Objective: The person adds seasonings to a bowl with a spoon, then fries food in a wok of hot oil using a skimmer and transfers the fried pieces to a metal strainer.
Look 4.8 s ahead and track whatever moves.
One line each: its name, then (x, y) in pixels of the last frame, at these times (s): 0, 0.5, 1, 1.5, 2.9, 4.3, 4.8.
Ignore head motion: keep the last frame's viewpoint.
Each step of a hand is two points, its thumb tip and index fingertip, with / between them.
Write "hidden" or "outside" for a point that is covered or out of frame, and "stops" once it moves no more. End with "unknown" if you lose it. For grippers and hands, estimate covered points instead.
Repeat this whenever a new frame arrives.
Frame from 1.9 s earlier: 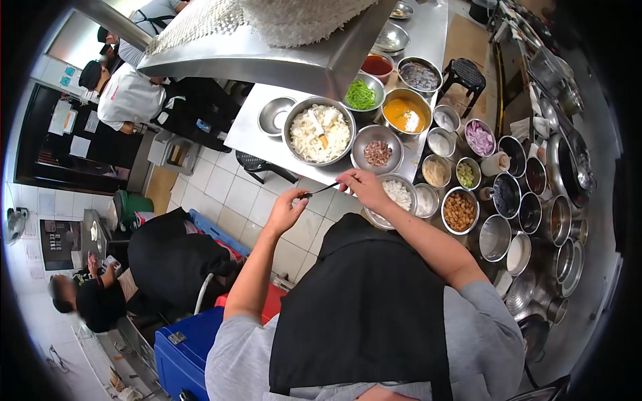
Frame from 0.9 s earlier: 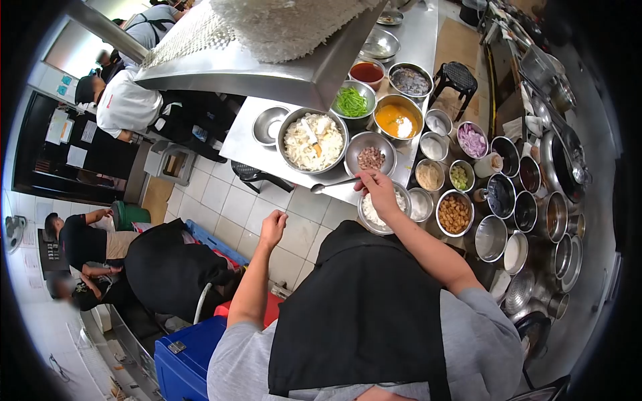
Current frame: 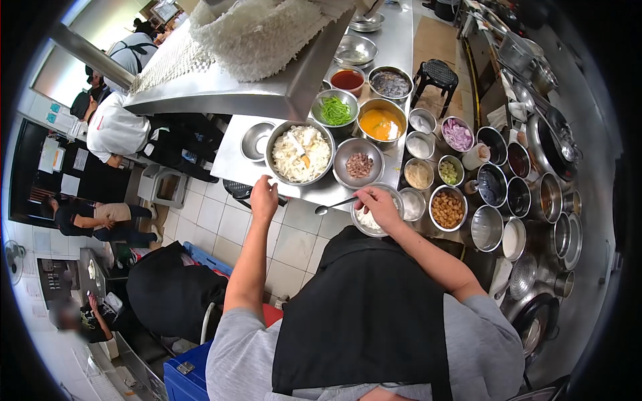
small metal spoon: (336, 205) (343, 200) (343, 192) (334, 185) (327, 156) (389, 178) (393, 178)
left hand: (277, 186)/(270, 185) (280, 162)/(278, 163) (280, 158)/(278, 160) (310, 195)/(311, 189) (289, 158)/(287, 156) stops
right hand: (361, 194)/(356, 197) (370, 191)/(363, 194) (372, 184)/(364, 186) (358, 173)/(351, 177) (363, 152)/(355, 153) (425, 180)/(416, 180) (428, 180)/(420, 179)

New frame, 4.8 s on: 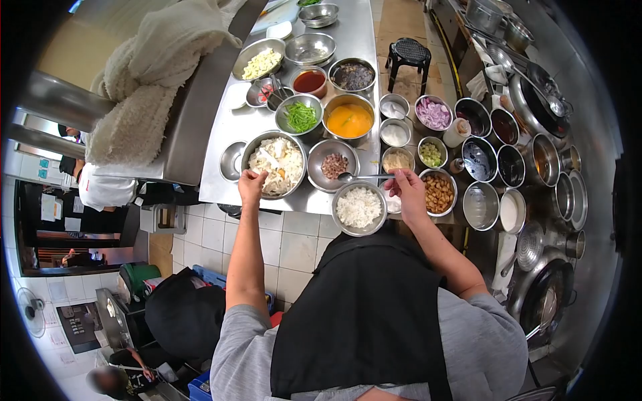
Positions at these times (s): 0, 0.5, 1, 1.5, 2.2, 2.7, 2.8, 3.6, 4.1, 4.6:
small metal spoon: (362, 177) (361, 176) (419, 133) (404, 110) (396, 107) (396, 109) (398, 110) (398, 109) (404, 115) (399, 152)
left hand: (265, 172)/(263, 172) (265, 172)/(265, 175) (260, 174)/(258, 177) (266, 189)/(264, 188) (295, 282)/(290, 277) (299, 254)/(294, 247) (299, 255)/(295, 248) (304, 246)/(301, 239) (324, 220)/(327, 221) (338, 218)/(335, 220)
right hand: (400, 172)/(391, 173) (399, 172)/(390, 173) (439, 139)/(433, 138) (415, 107)/(413, 110) (407, 102)/(405, 105) (406, 103)/(405, 106) (408, 104)/(406, 107) (413, 103)/(409, 106) (432, 112)/(427, 114) (420, 149)/(415, 151)

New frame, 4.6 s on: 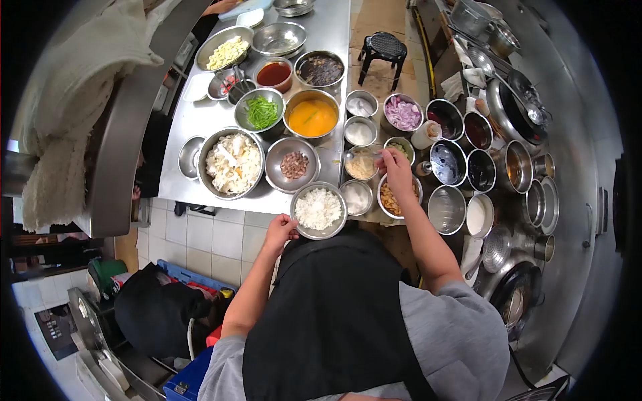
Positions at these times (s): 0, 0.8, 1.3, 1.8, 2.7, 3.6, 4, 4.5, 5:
small metal spoon: (363, 155) (364, 133) (373, 137) (371, 165) (371, 166) (355, 181) (362, 169) (375, 163) (371, 167)
left hand: (296, 220)/(293, 223) (292, 219)/(292, 223) (280, 218)/(283, 220) (289, 222)/(288, 222) (290, 220)/(290, 221) (281, 220)/(284, 219) (285, 226)/(284, 222) (279, 225)/(278, 222) (271, 242)/(270, 235)
right hand: (386, 153)/(380, 154) (379, 128)/(376, 130) (397, 133)/(391, 135) (390, 160)/(385, 162) (390, 162)/(384, 164) (388, 170)/(380, 173) (381, 169)/(379, 170) (388, 164)/(386, 163) (384, 165)/(382, 166)

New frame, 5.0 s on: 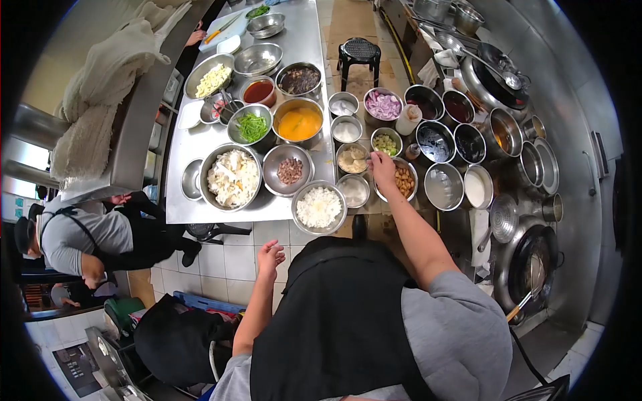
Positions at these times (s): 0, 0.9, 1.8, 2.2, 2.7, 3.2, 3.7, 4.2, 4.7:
mesh skimmer with wooden handle: (531, 292) (531, 292) (531, 292) (531, 292) (524, 297) (527, 294) (539, 317) (532, 296) (543, 295)
left hand: (279, 247)/(277, 241) (274, 246)/(273, 239) (164, 243)/(157, 213) (76, 163)/(63, 148) (379, 186)/(378, 179) (479, 242)/(476, 237) (475, 227)/(470, 229) (468, 219)/(465, 220) (472, 218)/(470, 219)
right hand: (373, 154)/(371, 156) (382, 159)/(380, 160) (366, 269)/(371, 256) (423, 278)/(431, 268) (492, 327)/(504, 328) (493, 330)/(509, 323) (517, 329)/(524, 330) (518, 315)/(522, 311) (514, 323)/(525, 320)

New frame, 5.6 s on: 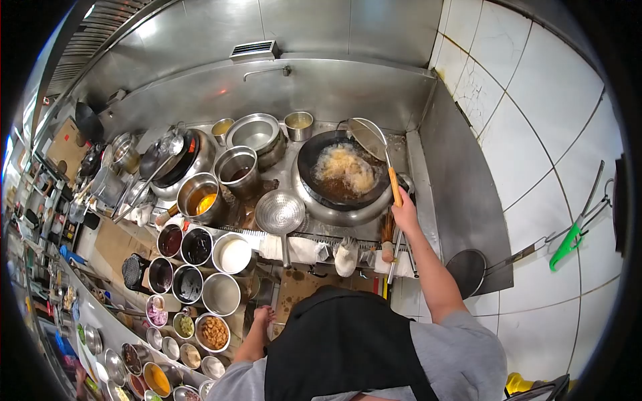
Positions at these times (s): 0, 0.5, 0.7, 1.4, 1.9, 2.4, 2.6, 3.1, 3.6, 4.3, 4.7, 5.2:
mesh skimmer with wooden handle: (387, 160) (364, 173) (362, 176) (372, 170) (356, 181) (388, 158) (384, 171) (375, 193) (386, 176) (369, 178) (412, 150) (410, 161)
left hand: (270, 309)/(270, 307) (282, 329)/(280, 326) (287, 344)/(284, 342) (276, 327)/(274, 325) (270, 348)/(274, 350) (276, 339)/(275, 337) (273, 350)/(272, 352) (276, 335)/(276, 333) (269, 344)/(270, 344) (270, 339)/(271, 339) stops
right hand: (397, 205)/(401, 187) (380, 205)/(378, 194) (385, 210)/(381, 199) (387, 222)/(391, 203) (374, 232)/(376, 213) (390, 204)/(396, 187) (387, 211)/(392, 195) (389, 228)/(388, 216) (391, 219)/(398, 204) (380, 222)/(384, 206) (406, 195)/(416, 178) (412, 204)/(419, 189)

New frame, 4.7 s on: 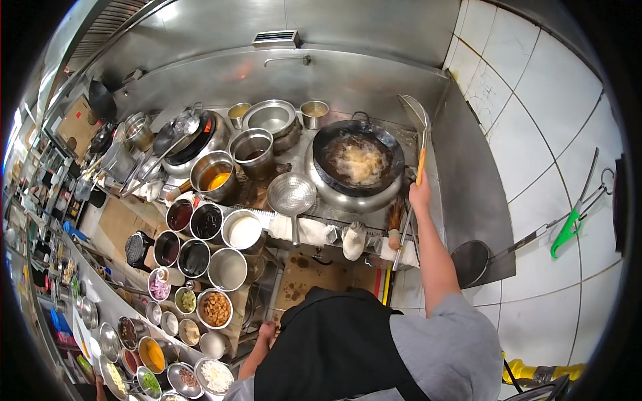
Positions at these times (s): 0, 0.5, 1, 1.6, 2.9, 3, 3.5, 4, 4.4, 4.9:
mesh skimmer with wooden handle: (423, 140) (421, 150) (400, 161) (387, 167) (378, 151) (377, 151) (384, 158) (381, 156) (398, 146) (384, 152)
right hand: (416, 182)/(426, 167) (422, 189)/(429, 177) (399, 197)/(406, 184) (396, 206)/(399, 194) (379, 187)/(385, 173) (383, 185)/(389, 173) (388, 186)/(391, 178) (385, 192)/(392, 180) (399, 181)/(406, 167) (394, 181)/(394, 174)

